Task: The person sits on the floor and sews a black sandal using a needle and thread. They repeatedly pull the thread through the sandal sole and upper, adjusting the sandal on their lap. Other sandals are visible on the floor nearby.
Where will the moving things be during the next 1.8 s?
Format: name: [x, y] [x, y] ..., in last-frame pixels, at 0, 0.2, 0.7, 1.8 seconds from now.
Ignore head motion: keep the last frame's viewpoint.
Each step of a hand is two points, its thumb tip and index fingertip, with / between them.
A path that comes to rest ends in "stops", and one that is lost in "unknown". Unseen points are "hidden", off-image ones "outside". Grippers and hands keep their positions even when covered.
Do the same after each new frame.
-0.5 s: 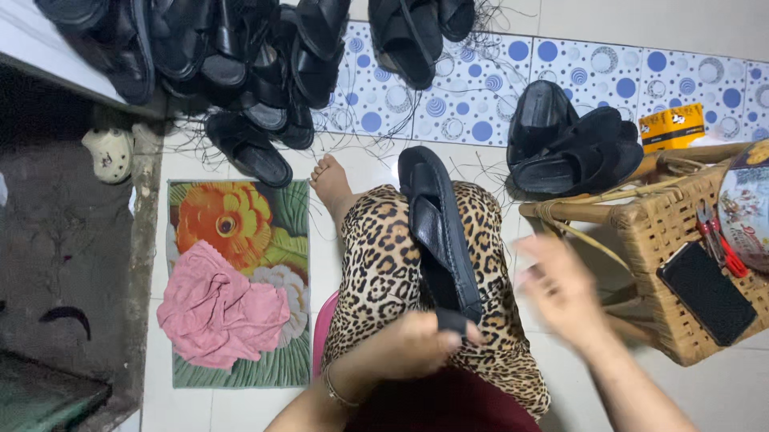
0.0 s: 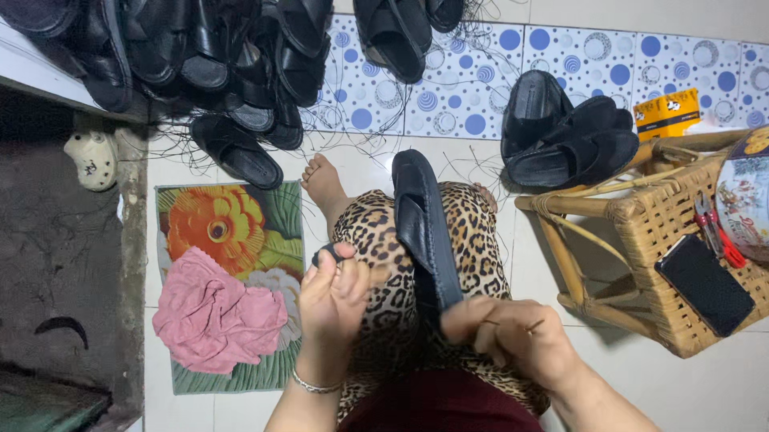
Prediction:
sewing needle (awl): [495, 324] [498, 291] [580, 249] [479, 294]
black sewing thread: [415, 294] [417, 288] [432, 307] hidden
left hand: [325, 255]/[349, 252] [331, 252]/[358, 252] [310, 299]/[316, 296] [465, 330]/[436, 258]
right hand: [501, 323]/[489, 349] [499, 266]/[504, 307] [576, 239]/[572, 191] [531, 316]/[478, 289]

